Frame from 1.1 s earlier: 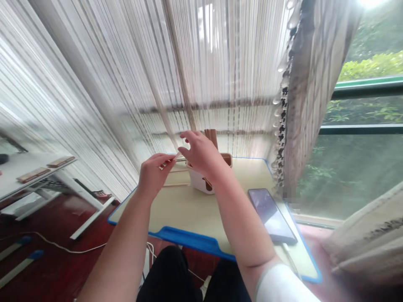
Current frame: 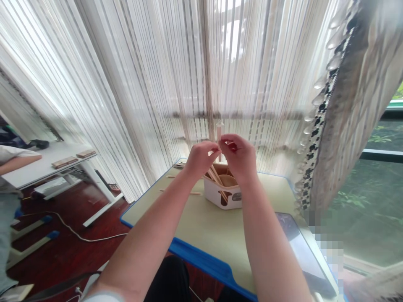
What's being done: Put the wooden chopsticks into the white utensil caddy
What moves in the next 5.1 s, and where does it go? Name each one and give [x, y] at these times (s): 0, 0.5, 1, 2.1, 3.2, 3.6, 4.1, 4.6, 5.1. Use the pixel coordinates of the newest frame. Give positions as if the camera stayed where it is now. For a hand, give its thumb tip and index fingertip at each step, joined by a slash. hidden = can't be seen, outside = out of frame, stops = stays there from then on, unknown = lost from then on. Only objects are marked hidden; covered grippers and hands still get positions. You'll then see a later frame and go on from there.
light wooden chopstick: [220, 144] [210, 158] [208, 167] hidden hidden hidden hidden hidden hidden
light wooden chopstick: [191, 194] [191, 194] [191, 194] [181, 198] [222, 144] [213, 151] [211, 165] stops
left hand: [221, 151]/[222, 151] [207, 141]/[209, 137] [202, 151]/[204, 149] [171, 196]/[174, 196] [179, 159]/[182, 150] [195, 145]/[198, 139] [202, 155]/[196, 153] [201, 159]/[200, 159] [203, 156]/[203, 150]
right hand: [225, 142]/[221, 139] [215, 155]/[211, 155] [215, 158]/[210, 158] [165, 183]/[160, 179] [209, 153]/[210, 147] [216, 144]/[214, 141] [213, 154]/[208, 153] [212, 160]/[208, 161] [211, 161]/[208, 160]

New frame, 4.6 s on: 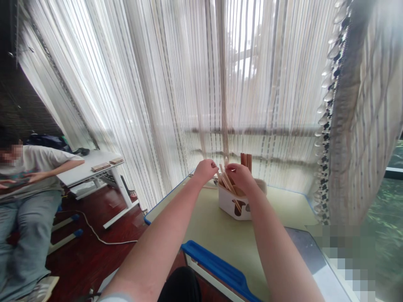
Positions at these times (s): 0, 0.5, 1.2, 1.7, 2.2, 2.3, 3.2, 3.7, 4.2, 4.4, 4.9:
light wooden chopstick: [227, 178] [227, 176] [228, 179] [230, 180] [256, 169] [257, 171] [264, 172] [264, 172] hidden hidden hidden
bunch of dark brown chopsticks: [246, 164] [246, 164] [246, 164] [246, 164] [246, 164] [246, 164] [246, 164] [246, 164] [263, 168] stops
left hand: [217, 169]/[216, 170] [219, 167]/[218, 162] [220, 167]/[220, 164] [222, 168]/[221, 167] [223, 168]/[223, 167] [223, 167]/[224, 166] [224, 165]/[223, 167] [224, 165]/[223, 166] [223, 165]/[222, 165] [224, 165]/[221, 163] [205, 157]/[205, 155]
right hand: [227, 170]/[224, 171] [226, 172]/[223, 171] [227, 171]/[227, 175] [233, 173]/[232, 171] [239, 179]/[239, 180] [237, 178]/[240, 181] [226, 174]/[224, 174] [235, 173]/[235, 173] [243, 177]/[247, 179] [243, 178]/[246, 177] [241, 169]/[242, 168]

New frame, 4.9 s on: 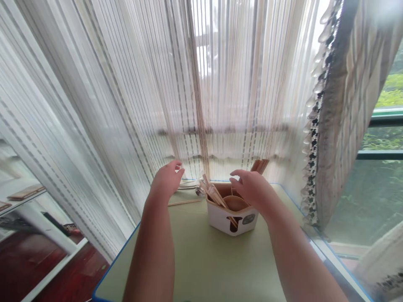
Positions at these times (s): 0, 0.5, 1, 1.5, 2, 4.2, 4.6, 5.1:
light wooden chopstick: [180, 204] [177, 205] [176, 208] [175, 210] [221, 181] [213, 188] [208, 185] [208, 173]
left hand: [184, 169]/[183, 165] [171, 206]/[176, 205] [170, 212]/[171, 210] [167, 223]/[166, 220] [195, 197]/[194, 195] unknown
right hand: [233, 178]/[232, 175] [189, 230]/[191, 227] [189, 244]/[194, 238] [192, 221]/[197, 219] [225, 178]/[221, 180] [210, 193]/[207, 183] [209, 184]/[205, 184] [199, 151]/[201, 152]

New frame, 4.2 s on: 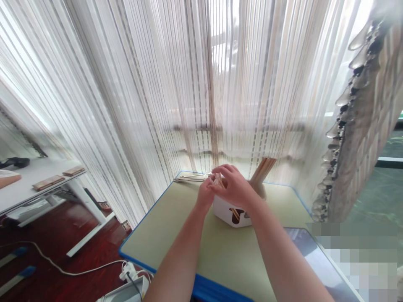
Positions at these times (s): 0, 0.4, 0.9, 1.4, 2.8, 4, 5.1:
light wooden chopstick: [217, 180] [214, 178] [216, 166] [211, 173] [218, 179] [218, 179] hidden
metal spoon: hidden hidden hidden hidden [170, 182] [181, 182] [183, 178]
right hand: [214, 183]/[212, 175] [213, 175]/[210, 176] [206, 145]/[208, 147] [198, 153]/[202, 153] [174, 172]/[169, 170] [184, 183]/[184, 182] [170, 197]/[172, 199]

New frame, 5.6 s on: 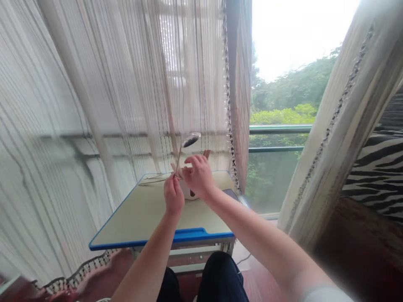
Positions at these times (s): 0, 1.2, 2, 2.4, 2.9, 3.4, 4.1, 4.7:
metal spoon: [179, 157] [212, 159] [208, 169] stops
left hand: [176, 180]/[177, 172] [208, 168]/[210, 167] [206, 176]/[206, 176] [207, 176]/[207, 177] [184, 165]/[184, 161] [155, 175]/[154, 170] [141, 187]/[141, 182] [145, 189]/[146, 185]

